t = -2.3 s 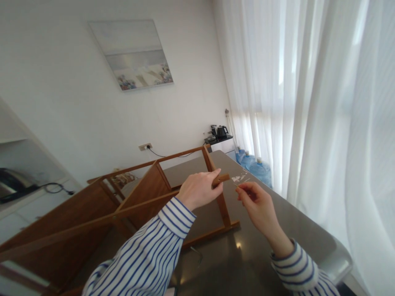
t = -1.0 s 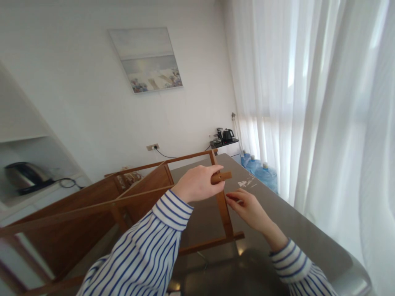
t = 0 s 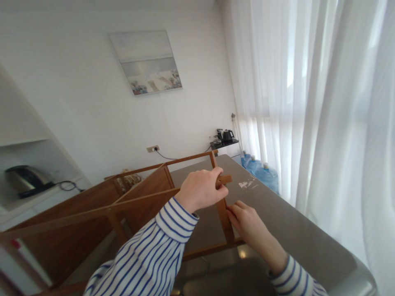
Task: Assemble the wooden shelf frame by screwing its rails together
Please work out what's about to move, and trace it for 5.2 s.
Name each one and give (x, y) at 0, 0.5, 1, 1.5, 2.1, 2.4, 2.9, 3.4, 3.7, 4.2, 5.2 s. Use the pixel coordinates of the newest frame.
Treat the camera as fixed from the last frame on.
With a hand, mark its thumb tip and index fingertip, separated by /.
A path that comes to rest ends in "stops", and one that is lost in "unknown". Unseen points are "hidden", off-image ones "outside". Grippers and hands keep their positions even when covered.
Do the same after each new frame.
small metal screw: (226, 207) (226, 205) (226, 207) (233, 198) (219, 186) (217, 185) (216, 184) (216, 184) (215, 183) (216, 183) (219, 183)
left hand: (222, 187)/(222, 176) (221, 183)/(219, 174) (222, 184)/(221, 176) (221, 185)/(220, 178) (223, 187)/(221, 179) (223, 188)/(220, 181) stops
right hand: (230, 211)/(227, 215) (229, 209)/(226, 213) (229, 212)/(225, 213) (239, 205)/(233, 199) (226, 189)/(219, 186) (222, 188)/(217, 186) (219, 186)/(218, 188) (222, 185)/(221, 189) (220, 184)/(220, 187) (221, 184)/(222, 187) (225, 184)/(222, 185)

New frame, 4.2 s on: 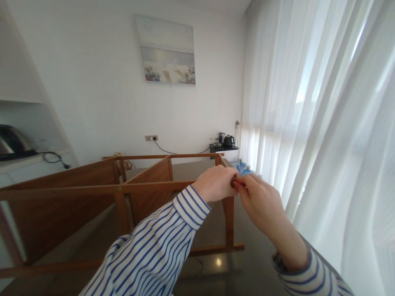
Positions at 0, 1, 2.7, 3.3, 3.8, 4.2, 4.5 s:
silver L-shaped hex key: (200, 261) (200, 261) (197, 261) (226, 240) (245, 204) (243, 198) (242, 198)
left hand: (236, 190)/(234, 185) (242, 192)/(236, 184) (244, 193)/(235, 184) (244, 200)/(237, 189) (238, 196)/(238, 182) stops
right hand: (240, 184)/(239, 188) (243, 185)/(239, 186) (203, 264)/(200, 268) (238, 249)/(234, 252) (250, 213)/(249, 214) (246, 206)/(244, 208) (245, 204)/(243, 207)

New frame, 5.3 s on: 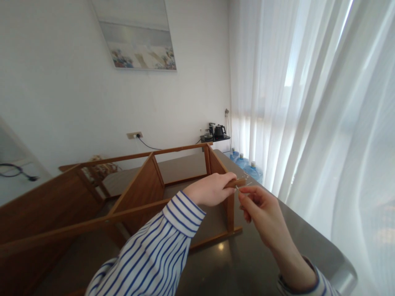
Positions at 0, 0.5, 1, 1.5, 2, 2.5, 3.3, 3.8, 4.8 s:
right hand: (239, 195)/(239, 195) (240, 209)/(235, 196) (246, 209)/(241, 208) (254, 200)/(249, 196) (252, 212)/(243, 201) (250, 210)/(242, 202) (245, 207)/(243, 199) (247, 214)/(241, 201) (248, 202)/(249, 209)

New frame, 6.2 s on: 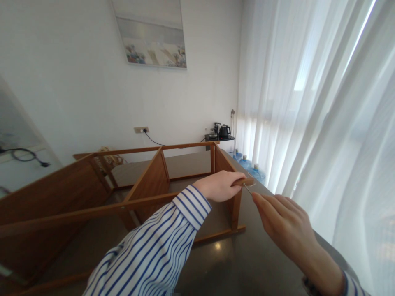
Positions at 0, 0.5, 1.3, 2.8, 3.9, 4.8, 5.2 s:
right hand: (262, 208)/(252, 197) (255, 198)/(254, 196) (253, 208)/(246, 197) (255, 192)/(250, 206) (254, 195)/(252, 195) (252, 207)/(249, 200) (254, 197)/(252, 204)

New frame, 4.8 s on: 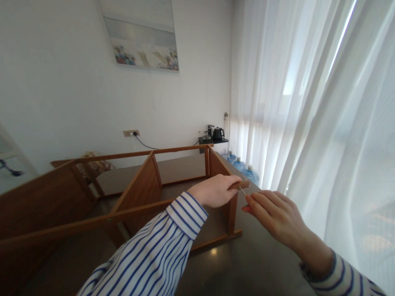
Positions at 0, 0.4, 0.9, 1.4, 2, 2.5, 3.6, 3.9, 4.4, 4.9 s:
left hand: (240, 192)/(243, 190) (240, 192)/(243, 190) (240, 191)/(241, 193) (239, 191)/(242, 191) (240, 191)/(244, 188) (239, 190)/(244, 187) (239, 192)/(244, 190) (239, 192)/(245, 183) (238, 191)/(244, 181) (239, 190)/(242, 178)
right hand: (249, 211)/(246, 205) (250, 201)/(249, 207) (248, 201)/(254, 214) (252, 197)/(246, 212) (254, 209)/(248, 202) (250, 198)/(247, 197) (250, 205)/(249, 196) (250, 208)/(247, 204) (250, 200)/(248, 211) (250, 202)/(249, 201)

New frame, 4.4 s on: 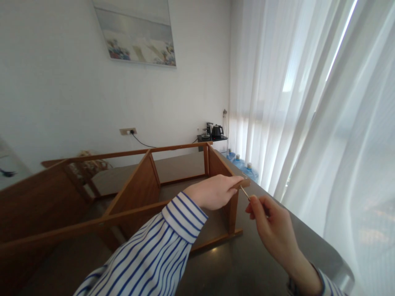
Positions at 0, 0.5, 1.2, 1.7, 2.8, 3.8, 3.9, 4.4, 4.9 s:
right hand: (252, 200)/(250, 212) (252, 203)/(251, 201) (248, 197)/(246, 207) (249, 202)/(250, 200) (256, 198)/(249, 200) (254, 210)/(248, 203) (252, 206)/(249, 201) (251, 202)/(248, 201) (249, 209)/(246, 199)

